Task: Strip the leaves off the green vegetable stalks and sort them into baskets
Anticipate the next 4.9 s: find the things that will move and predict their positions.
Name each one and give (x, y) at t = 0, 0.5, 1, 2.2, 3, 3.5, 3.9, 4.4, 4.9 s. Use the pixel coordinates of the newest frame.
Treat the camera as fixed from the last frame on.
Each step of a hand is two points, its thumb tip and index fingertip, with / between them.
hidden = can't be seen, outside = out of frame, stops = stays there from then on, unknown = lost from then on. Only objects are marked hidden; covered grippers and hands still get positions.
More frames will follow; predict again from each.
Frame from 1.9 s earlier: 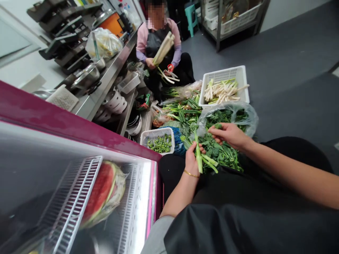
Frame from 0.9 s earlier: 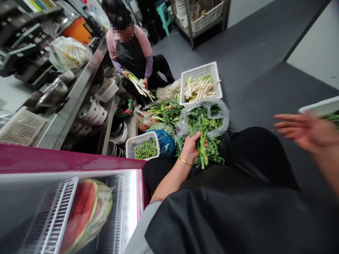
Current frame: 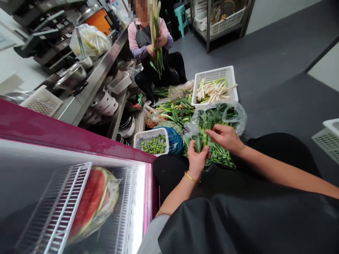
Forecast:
small bunch of green stalks: (200, 143) (206, 148) (206, 147) (206, 156) (210, 152) (220, 145) (212, 134) (207, 133) (213, 137)
green vegetable stalk: (204, 137) (207, 142) (209, 143) (209, 145) (219, 145) hidden hidden hidden hidden
left hand: (208, 145)/(203, 144) (206, 142)/(208, 146) (208, 144)/(205, 146) (206, 143)/(209, 150) (217, 142)/(219, 145) (220, 139)/(221, 139) (214, 141)/(215, 142) (209, 140)/(206, 144) (212, 141)/(212, 146)
right hand: (206, 134)/(214, 139) (208, 136)/(210, 138) (209, 131)/(218, 134) (212, 139)/(214, 143) (225, 145)/(219, 143) unknown

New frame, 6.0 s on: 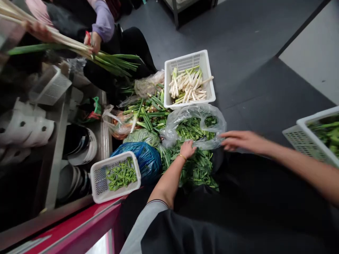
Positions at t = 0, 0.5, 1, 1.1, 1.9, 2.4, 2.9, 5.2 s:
clear plastic bag of greens: (194, 126) (197, 117) (199, 115) (198, 119) (206, 147) stops
large bunch of leafy green stalks: hidden hidden (197, 131) (192, 137) (176, 207) (163, 213) (162, 237) outside
thick green vegetable stalk: hidden hidden hidden hidden (203, 211) (179, 219) (174, 234) outside
left hand: (199, 147)/(196, 142) (214, 130)/(205, 124) (194, 128)/(192, 128) (187, 132)/(186, 132) (180, 210)/(182, 202) (171, 243)/(179, 223) outside/(175, 233) unknown
right hand: (223, 142)/(217, 139) (213, 107)/(216, 99) (214, 109)/(214, 102) (210, 115)/(208, 108) (212, 237)/(211, 229) (185, 245)/(186, 224) (172, 217)/(184, 211) outside

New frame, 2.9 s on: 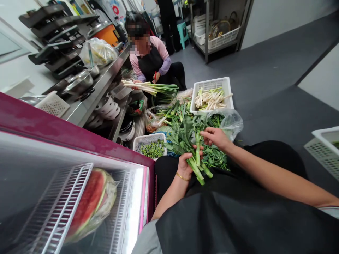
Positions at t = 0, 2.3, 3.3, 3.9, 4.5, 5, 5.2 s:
large bunch of leafy green stalks: (191, 148) (187, 150) (212, 146) (194, 150) (195, 152) (197, 149) (188, 148)
thick green vegetable stalk: (198, 147) (200, 146) (217, 150) (198, 143) (198, 148) (205, 153) (195, 149)
right hand: (199, 133)/(204, 138) (207, 149)/(206, 151) (221, 149)/(225, 151) (203, 155)/(206, 157) (208, 158)/(208, 157) (202, 141)/(204, 144) (215, 169)/(216, 167)

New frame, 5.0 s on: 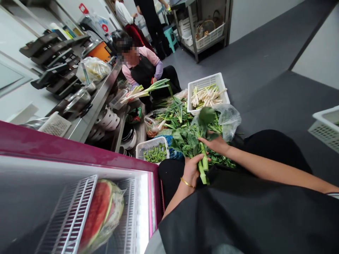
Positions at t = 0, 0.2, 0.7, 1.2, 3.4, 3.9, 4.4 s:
large bunch of leafy green stalks: (195, 148) (186, 149) (193, 151) (195, 149) (214, 161) (192, 147) (204, 153)
thick green vegetable stalk: (203, 152) (193, 149) (206, 152) (206, 152) (208, 144) (208, 151) (206, 152)
left hand: (203, 155)/(205, 153) (195, 154)/(198, 152) (207, 164)/(208, 161) (203, 163)/(212, 162) (206, 161)/(208, 155) (211, 162)/(210, 160) unknown
right hand: (198, 140)/(202, 143) (216, 166)/(217, 164) (206, 133)/(208, 143) (219, 158)/(214, 167) unknown

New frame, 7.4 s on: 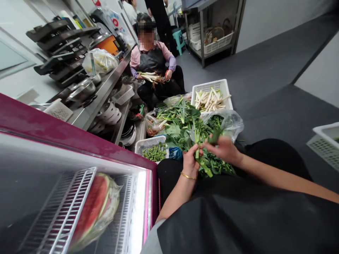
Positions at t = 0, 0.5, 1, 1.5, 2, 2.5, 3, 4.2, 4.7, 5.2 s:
large bunch of leafy green stalks: (186, 143) (188, 141) (179, 143) (182, 144) (182, 145) (180, 143) hidden (192, 146) (207, 141) (225, 148)
green vegetable stalk: (197, 141) (197, 140) (191, 140) (197, 141) (200, 141) (194, 140) (207, 150) (206, 144) (224, 143) hidden
left hand: (198, 144)/(201, 147) (205, 147)/(200, 143) (191, 148)/(190, 144) (199, 147)/(195, 144) (200, 149)/(198, 145) (198, 148)/(194, 146) unknown
right hand: (203, 147)/(207, 149) (204, 141)/(208, 145) (219, 162)/(229, 165) (202, 158)/(211, 162) (204, 149)/(210, 154) (208, 165)/(212, 164) (208, 144)/(212, 149) (207, 138)/(211, 145) (226, 146)/(218, 145) (286, 133)/(269, 142)

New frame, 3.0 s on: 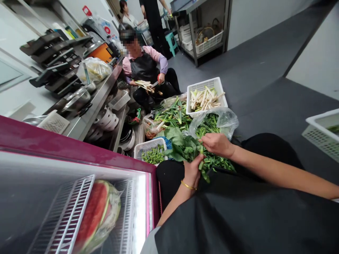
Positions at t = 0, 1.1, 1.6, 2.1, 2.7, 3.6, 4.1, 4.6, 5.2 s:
large bunch of leafy green stalks: hidden (187, 147) (201, 141) (218, 146) (188, 143) (192, 145) (188, 145) (188, 149) (193, 149)
green vegetable stalk: (201, 150) (200, 144) (217, 141) hidden hidden hidden hidden hidden hidden
right hand: (201, 144)/(206, 149) (200, 138)/(205, 145) (219, 144)/(212, 144) (274, 128)/(261, 137) (201, 166)/(199, 166) (198, 140)/(202, 147) (207, 152)/(213, 153) (204, 156)/(201, 153) (206, 145)/(209, 150)

